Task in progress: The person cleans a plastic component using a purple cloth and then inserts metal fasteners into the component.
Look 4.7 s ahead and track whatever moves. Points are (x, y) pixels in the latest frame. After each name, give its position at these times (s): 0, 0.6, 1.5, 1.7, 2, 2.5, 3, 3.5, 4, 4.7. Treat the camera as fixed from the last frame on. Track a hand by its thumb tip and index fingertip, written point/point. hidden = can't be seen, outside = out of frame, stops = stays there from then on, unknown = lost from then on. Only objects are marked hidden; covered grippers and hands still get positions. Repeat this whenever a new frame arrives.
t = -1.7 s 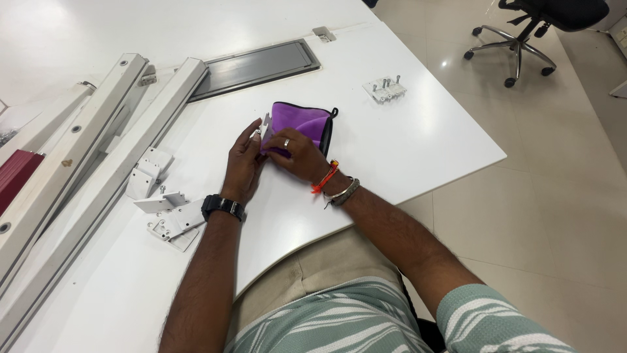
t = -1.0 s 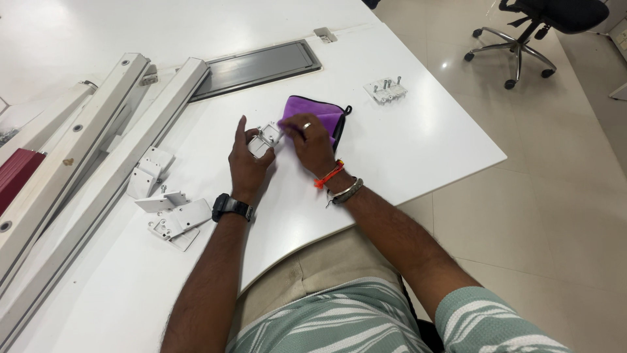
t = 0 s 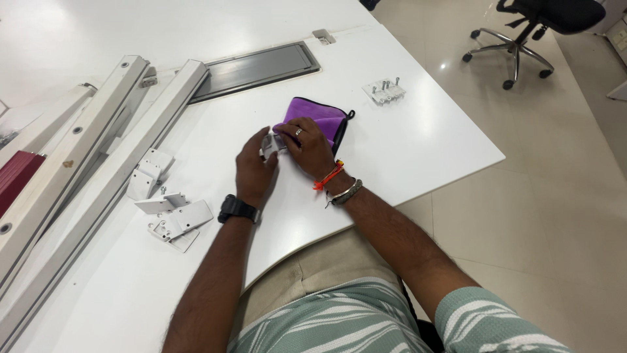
left hand: (276, 154)/(267, 126) (279, 161)/(258, 125) (306, 164)/(295, 154) (334, 235)/(325, 222) (332, 247)/(323, 237) (336, 267)/(328, 261) (325, 250)/(322, 248) (309, 231)/(308, 234) (267, 141)/(250, 131) (266, 148)/(250, 132)
right hand: (283, 135)/(279, 127) (281, 143)/(277, 137) (278, 144)/(273, 141) (280, 143)/(275, 141) (280, 141)/(274, 137) (279, 148)/(275, 141) (281, 144)/(276, 140) (282, 144)/(277, 139) (283, 144)/(278, 134) (282, 141)/(276, 133)

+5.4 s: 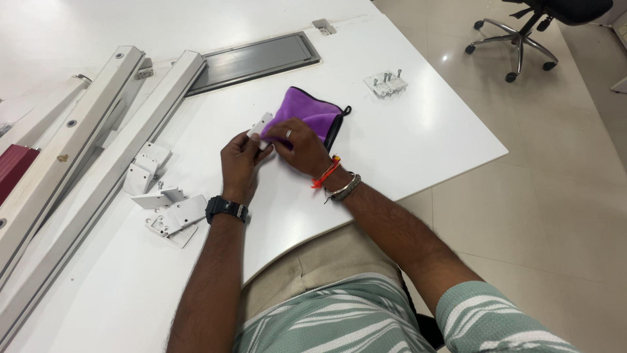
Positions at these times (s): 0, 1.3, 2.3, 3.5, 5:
purple cloth with black trim: (309, 116) (292, 122) (293, 116) (287, 124) (291, 124)
white bracket with screws: (261, 128) (259, 135) (250, 134) (242, 147) (255, 150)
left hand: (256, 135)/(263, 131) (246, 130)/(258, 129) (252, 130)/(240, 129) (210, 132)/(231, 127) (237, 129)/(257, 139)
right hand: (274, 143)/(268, 134) (285, 128)/(284, 122) (282, 130)/(278, 119) (267, 158)/(258, 154) (261, 158)/(259, 149)

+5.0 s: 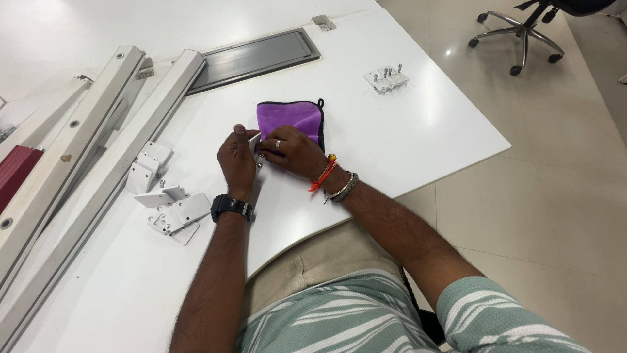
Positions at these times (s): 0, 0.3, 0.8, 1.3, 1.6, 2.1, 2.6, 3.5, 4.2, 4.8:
white bracket with screws: (256, 147) (255, 147) (255, 148) (256, 151) (255, 148) (256, 149) (256, 151) (251, 151) (276, 163) (253, 152)
left hand: (238, 127)/(258, 137) (239, 127)/(258, 137) (238, 129)/(259, 139) (241, 128)/(259, 139) (240, 127)/(260, 138) (241, 126)/(260, 138) (236, 127)/(258, 140) (221, 126)/(250, 139) (268, 131)/(278, 126) (224, 125)/(246, 130)
right hand: (262, 155)/(261, 147) (262, 159)/(260, 150) (261, 159)/(261, 152) (261, 158)/(261, 151) (261, 156)/(261, 148) (261, 156)/(261, 150) (264, 153)/(264, 145) (278, 134)/(275, 134) (283, 129)/(279, 128) (274, 146)/(270, 131)

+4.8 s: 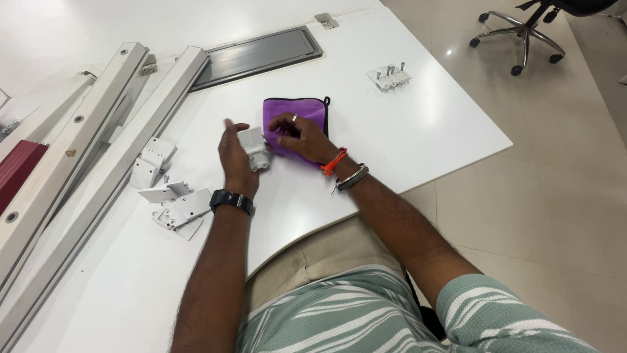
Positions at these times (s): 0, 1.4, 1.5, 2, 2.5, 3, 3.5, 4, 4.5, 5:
purple cloth with black trim: (296, 126) (307, 114) (308, 114) (307, 111) (298, 115) (297, 115) (297, 115) (299, 117) (301, 117) (304, 116)
white bracket with screws: (255, 148) (266, 140) (266, 140) (267, 145) (265, 147) (265, 147) (264, 149) (252, 146) stops
left hand: (226, 121)/(248, 126) (256, 124)/(271, 127) (255, 124)/(270, 127) (254, 125)/(269, 131) (250, 124)/(267, 132) (248, 125)/(265, 132) (248, 125)/(265, 135) (229, 123)/(253, 131) (229, 124)/(254, 132) (230, 123)/(251, 126)
right hand: (275, 142)/(271, 127) (279, 138)/(271, 138) (282, 137)/(272, 136) (280, 133)/(273, 130) (278, 138)/(272, 138) (277, 142)/(269, 139) (272, 144)/(269, 139) (270, 158)/(268, 153) (272, 157)/(269, 150) (270, 150)/(267, 143)

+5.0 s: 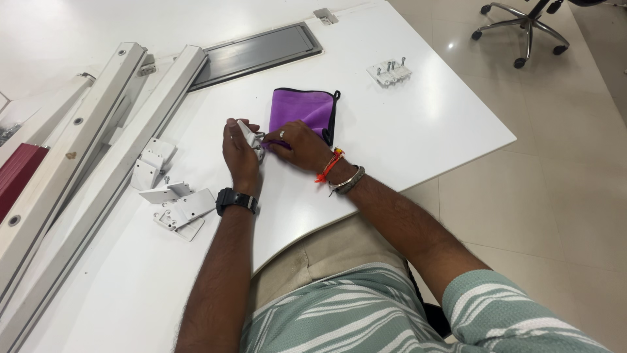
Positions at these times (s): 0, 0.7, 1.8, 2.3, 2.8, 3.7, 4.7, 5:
white bracket with screws: (252, 139) (267, 132) (262, 142) (264, 142) (265, 139) (270, 141) (235, 135) (229, 133)
left hand: (228, 121)/(250, 124) (248, 127)/(267, 114) (240, 121)/(267, 119) (250, 123)/(273, 118) (253, 120)/(271, 118) (258, 119)/(279, 131) (205, 126)/(223, 112) (198, 125)/(218, 107)
right hand: (269, 148)/(266, 141) (278, 135)/(283, 128) (277, 139)/(267, 131) (280, 140)/(270, 134) (277, 137)/(269, 130) (277, 131)/(277, 121) (275, 129)/(276, 119) (269, 144)/(273, 139)

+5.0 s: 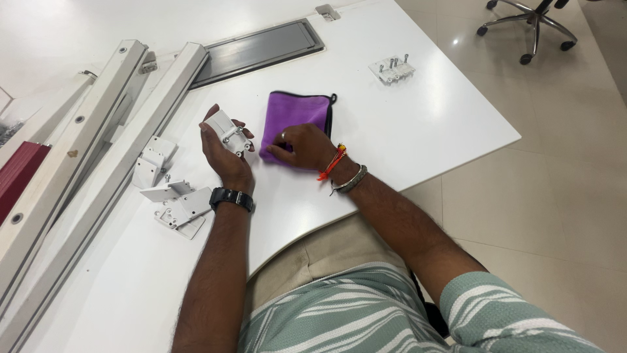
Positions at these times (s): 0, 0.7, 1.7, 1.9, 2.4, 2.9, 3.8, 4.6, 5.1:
purple cloth with black trim: (297, 122) (288, 141) stops
white bracket with screws: (229, 133) (250, 134) (270, 126) (284, 121) (341, 97) (344, 86) (359, 76) (345, 92) (341, 76)
left hand: (198, 125)/(218, 107) (231, 119)/(244, 109) (277, 138)/(265, 109) (281, 140)/(268, 113) (270, 129)/(267, 117) stops
right hand: (269, 145)/(273, 139) (277, 130)/(275, 115) (277, 129)/(275, 114) (287, 113)/(287, 104) (346, 85)/(346, 77) (334, 109)/(346, 94) (343, 84)/(361, 80) (354, 91)/(351, 94) (353, 93)/(347, 86)

